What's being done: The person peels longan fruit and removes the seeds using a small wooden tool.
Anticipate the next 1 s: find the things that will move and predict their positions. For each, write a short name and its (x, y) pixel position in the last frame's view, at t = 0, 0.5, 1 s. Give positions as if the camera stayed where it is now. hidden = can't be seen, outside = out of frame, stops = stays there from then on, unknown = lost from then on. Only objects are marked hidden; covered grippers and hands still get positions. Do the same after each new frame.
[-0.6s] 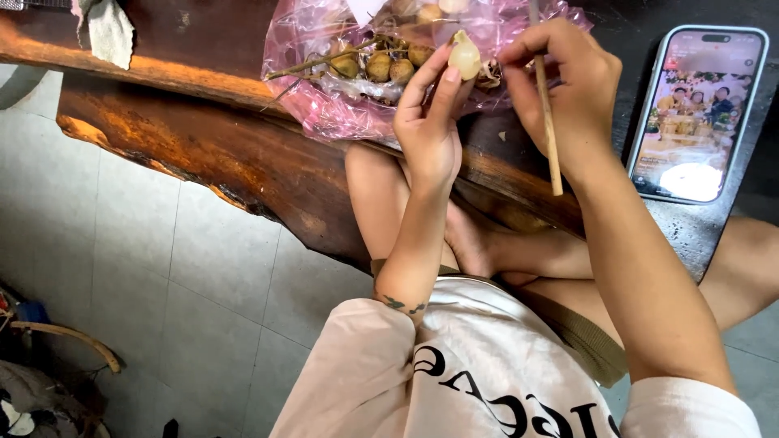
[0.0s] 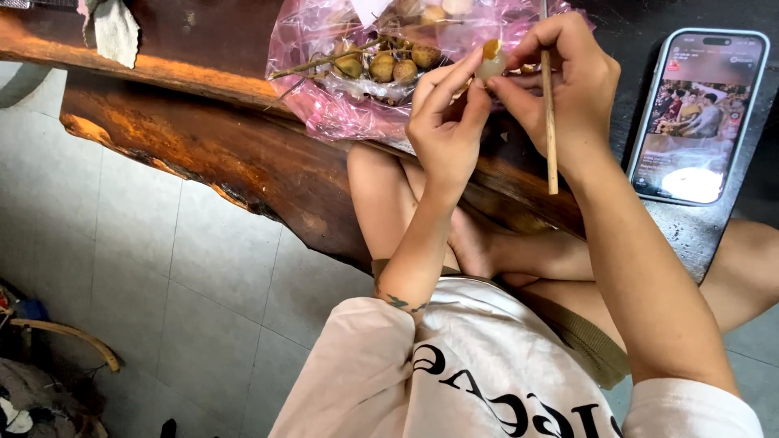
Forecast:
thin wooden stick tool: (549, 103) (548, 102) (564, 93)

